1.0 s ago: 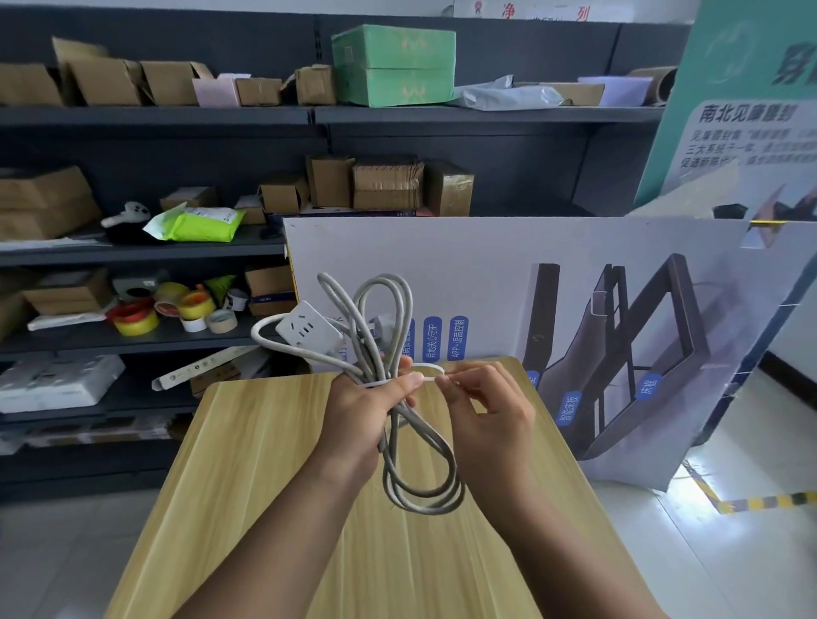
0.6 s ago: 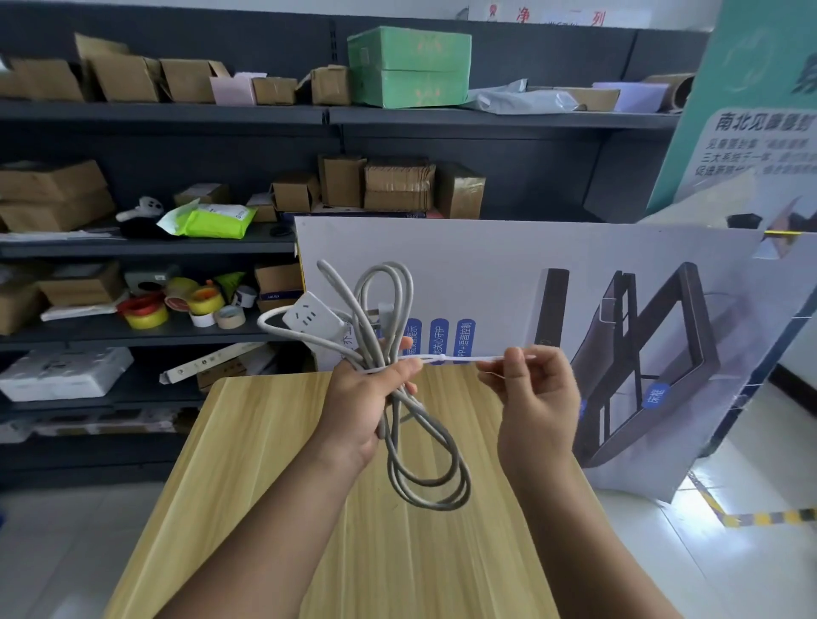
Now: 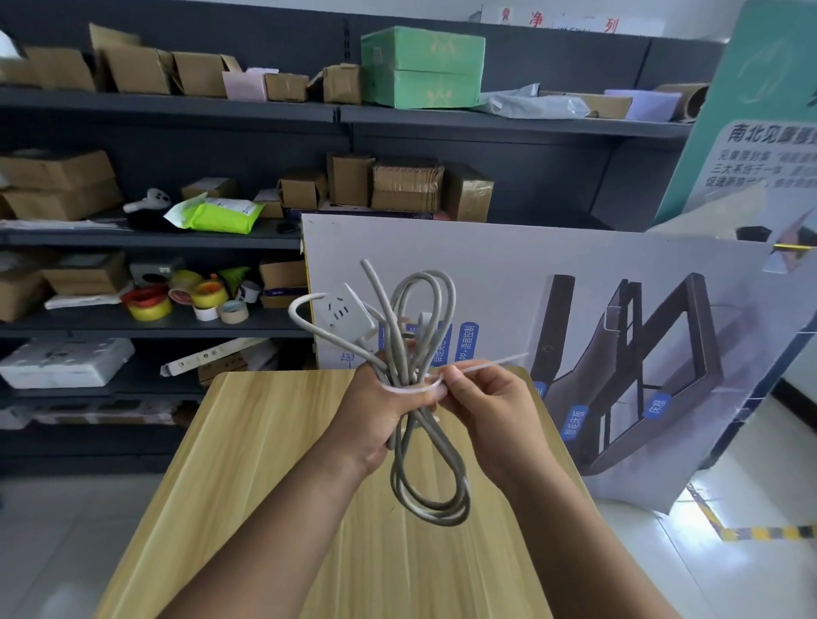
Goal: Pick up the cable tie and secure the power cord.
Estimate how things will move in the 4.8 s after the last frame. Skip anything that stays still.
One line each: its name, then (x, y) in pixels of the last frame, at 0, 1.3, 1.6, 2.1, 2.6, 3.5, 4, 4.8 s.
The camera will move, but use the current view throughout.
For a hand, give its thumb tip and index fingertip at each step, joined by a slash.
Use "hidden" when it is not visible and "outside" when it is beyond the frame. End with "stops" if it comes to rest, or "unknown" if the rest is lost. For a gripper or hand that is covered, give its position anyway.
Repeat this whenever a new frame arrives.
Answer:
coiled grey power cord with socket: (402, 379) (391, 375) (397, 381) (399, 360) (390, 374) (418, 445) (405, 498) (398, 592)
white cable tie: (449, 375) (461, 362) (470, 361) (481, 348) (431, 303) (385, 509) (404, 546) outside
left hand: (449, 389)/(447, 353) (414, 371)/(417, 360) (418, 369)/(420, 350) (426, 348)/(425, 341) (334, 319)/(384, 321) (346, 406)/(366, 407) (338, 503)/(332, 470) (339, 611)/(329, 576)
right hand: (450, 365)/(436, 375) (494, 353)/(482, 360) (512, 353)/(500, 357) (501, 342)/(479, 343) (468, 407)/(427, 399) (500, 439)/(492, 421) (487, 492)/(476, 470) (475, 585)/(467, 568)

